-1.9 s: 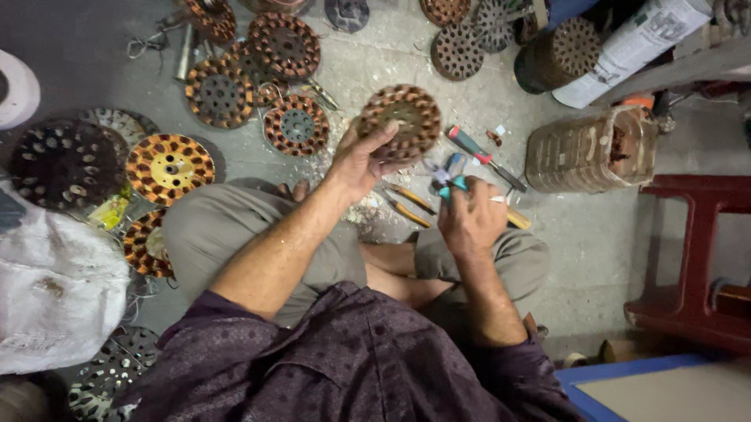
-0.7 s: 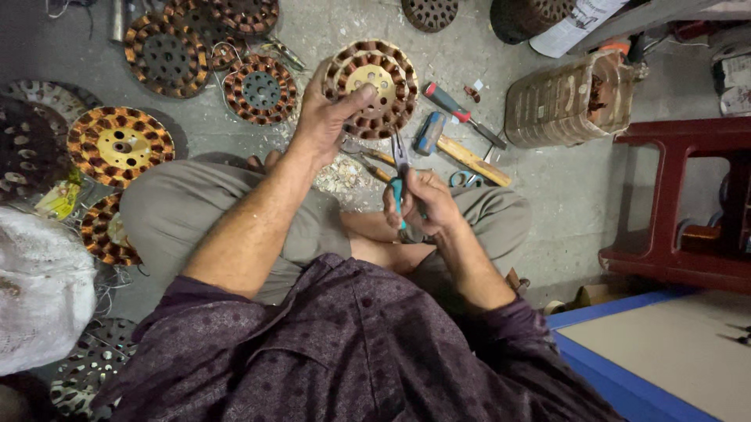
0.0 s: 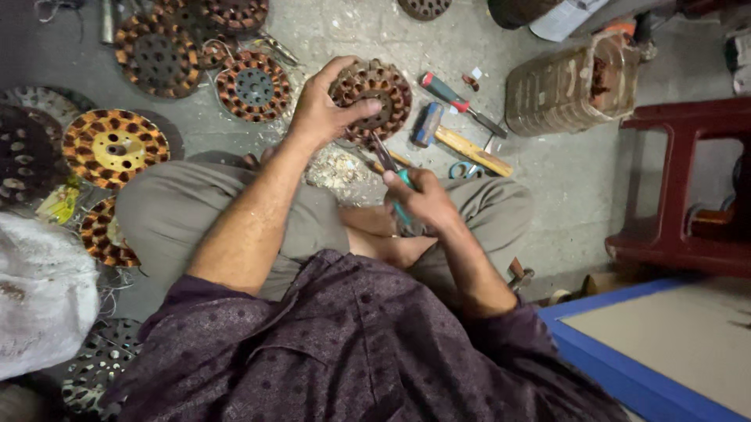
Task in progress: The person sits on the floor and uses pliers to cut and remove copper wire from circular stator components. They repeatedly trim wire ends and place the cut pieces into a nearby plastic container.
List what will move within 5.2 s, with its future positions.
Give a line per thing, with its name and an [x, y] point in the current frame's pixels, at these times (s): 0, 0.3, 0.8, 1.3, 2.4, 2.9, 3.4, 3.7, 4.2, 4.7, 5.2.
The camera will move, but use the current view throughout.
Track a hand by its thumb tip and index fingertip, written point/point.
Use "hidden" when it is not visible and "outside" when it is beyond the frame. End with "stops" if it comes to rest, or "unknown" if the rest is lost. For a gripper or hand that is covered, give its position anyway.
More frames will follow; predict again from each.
copper-wound stator with cream centre: [371, 101] [376, 110] [332, 96] [354, 87] [367, 84] [368, 85] [378, 109] [340, 86] [339, 87] [343, 98] [338, 92]
teal-handled long-nose pliers: [394, 173] [388, 175] [611, 115] [425, 157] [391, 170] [387, 174] [371, 172] [490, 156] [559, 121] [478, 86] [626, 86]
left hand: [379, 107]/[360, 62] [377, 123]/[366, 82] [334, 98]/[295, 63] [352, 94]/[316, 67] [357, 94]/[328, 78] [359, 94]/[346, 72] [373, 121]/[367, 104] [343, 87]/[299, 64] [344, 90]/[330, 71] [347, 102]/[331, 82] [339, 91]/[328, 74]
right hand: [390, 178]/[395, 200] [379, 181]/[397, 190] [591, 127]/[603, 129] [419, 167]/[416, 174] [404, 171]/[395, 194] [401, 174]/[380, 191] [365, 181]/[380, 180] [479, 168]/[493, 167] [547, 121]/[564, 117] [466, 90]/[482, 82] [601, 98]/[631, 87]

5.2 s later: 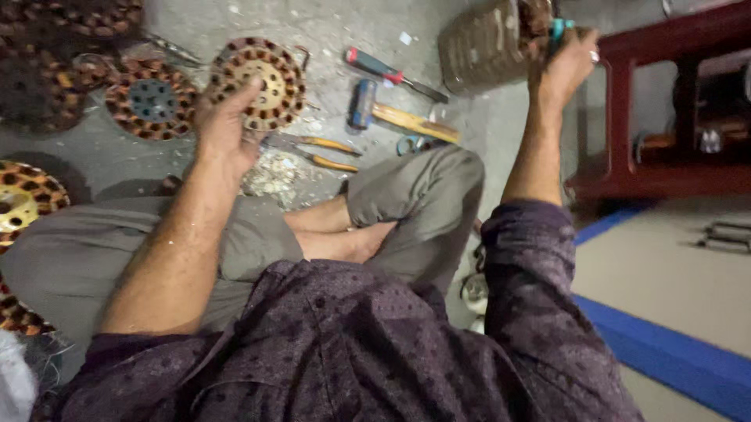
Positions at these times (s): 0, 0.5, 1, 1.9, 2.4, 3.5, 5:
copper-wound stator with cream centre: [258, 83] [258, 77] [261, 72] [253, 63] [269, 68] [265, 74] [278, 75]
teal-handled long-nose pliers: [557, 26] [348, 131] [338, 118] [330, 117] [335, 137] [430, 95] [344, 141]
left hand: [258, 82]/[244, 64] [258, 77]/[239, 68] [261, 71]/[234, 70] [261, 66]/[236, 59] [276, 81]/[235, 58] [268, 76]/[236, 70] [289, 85]/[263, 61]
right hand: [536, 42]/[563, 26] [355, 150]/[355, 131] [346, 137]/[348, 120] [325, 136]/[337, 121] [338, 130]/[339, 145] [447, 109]/[449, 93] [348, 143]/[349, 155]

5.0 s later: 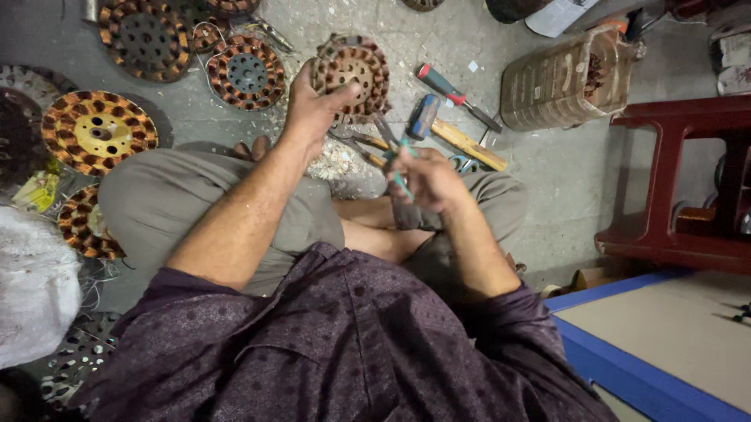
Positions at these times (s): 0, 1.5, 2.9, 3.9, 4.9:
teal-handled long-nose pliers: [395, 150] [405, 132] [409, 158] [399, 156] [386, 159]
left hand: [359, 89]/[340, 63] [351, 84]/[340, 73] [370, 91]/[340, 57] [349, 87]/[319, 65] [359, 88]/[338, 55]
right hand: [399, 153]/[396, 163] [412, 152]/[415, 138] [425, 155]/[416, 168] [401, 166]/[396, 175] [401, 154]/[393, 183]

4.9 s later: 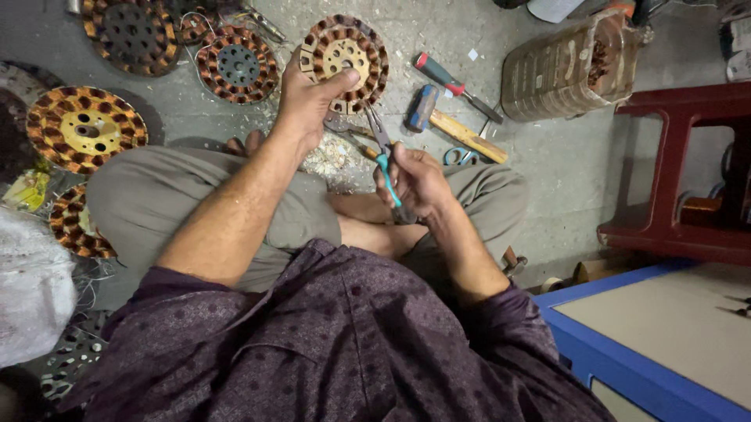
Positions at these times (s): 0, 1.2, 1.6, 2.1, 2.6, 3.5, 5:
copper-wound stator with cream centre: [344, 63] [375, 90] [327, 62] [331, 63] [339, 66] [359, 75] [331, 66]
teal-handled long-nose pliers: [384, 151] [378, 145] [502, 143] [528, 118] [395, 143] [389, 163] [560, 113]
left hand: [356, 78]/[334, 45] [369, 107]/[362, 79] [338, 62]/[311, 37] [339, 75]/[314, 52] [348, 73]/[319, 52] [360, 78]/[344, 61] [341, 73]/[315, 50]
right hand: [399, 146]/[391, 176] [377, 156]/[386, 171] [493, 151]/[502, 147] [511, 126]/[513, 131] [389, 156]/[391, 165] [406, 153]/[400, 188] [543, 119]/[549, 120]

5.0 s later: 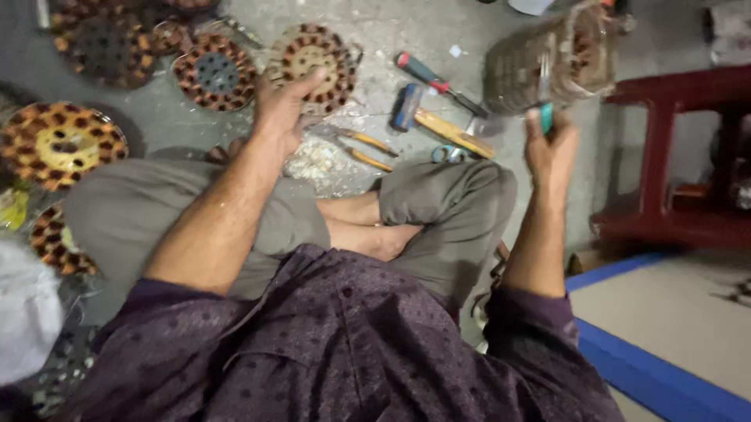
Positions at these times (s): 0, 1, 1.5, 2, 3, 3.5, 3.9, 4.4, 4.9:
copper-wound stator with cream centre: [313, 69] [316, 68] [330, 73] [326, 71] [346, 76] [344, 76] [356, 95] [314, 76] [314, 68]
teal-handled long-nose pliers: [546, 105] [409, 146] [379, 136] [386, 149] [376, 165] [371, 154] [362, 164] [606, 87] [488, 117]
left hand: [323, 75]/[296, 53] [323, 74]/[294, 62] [337, 77]/[315, 61] [334, 74]/[317, 57] [342, 78]/[330, 57] [349, 85]/[340, 62] [357, 103]/[342, 71] [320, 79]/[282, 59] [326, 76]/[292, 60]
right hand: [529, 112]/[535, 113] [408, 158]/[403, 163] [374, 152]/[388, 161] [378, 162]/[393, 175] [395, 156]/[387, 188] [394, 149]/[376, 175] [354, 170]/[371, 172] [587, 95]/[599, 96] [477, 123]/[480, 123]

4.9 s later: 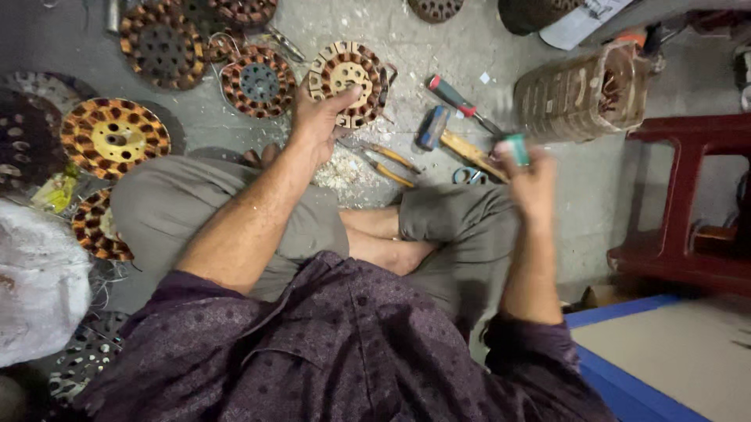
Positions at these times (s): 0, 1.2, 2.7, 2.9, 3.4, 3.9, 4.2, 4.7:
copper-wound stator with cream centre: [347, 83] [373, 89] [357, 87] [367, 88] [381, 98] [349, 83] [348, 84] [355, 84]
teal-handled long-nose pliers: [512, 143] [396, 160] [405, 160] [398, 168] [387, 168] [633, 117] [565, 140] [408, 159]
left hand: [358, 92]/[327, 75] [382, 101]/[367, 70] [364, 93]/[326, 65] [369, 92]/[352, 67] [381, 111]/[370, 83] [354, 89]/[312, 77] [359, 91]/[323, 73] [362, 93]/[321, 75]
right hand: [501, 148]/[504, 149] [391, 169]/[397, 182] [400, 171]/[406, 182] [407, 166]/[400, 189] [381, 182]/[392, 181] [608, 139]/[623, 138] [550, 149]/[558, 151] [404, 172]/[404, 177]

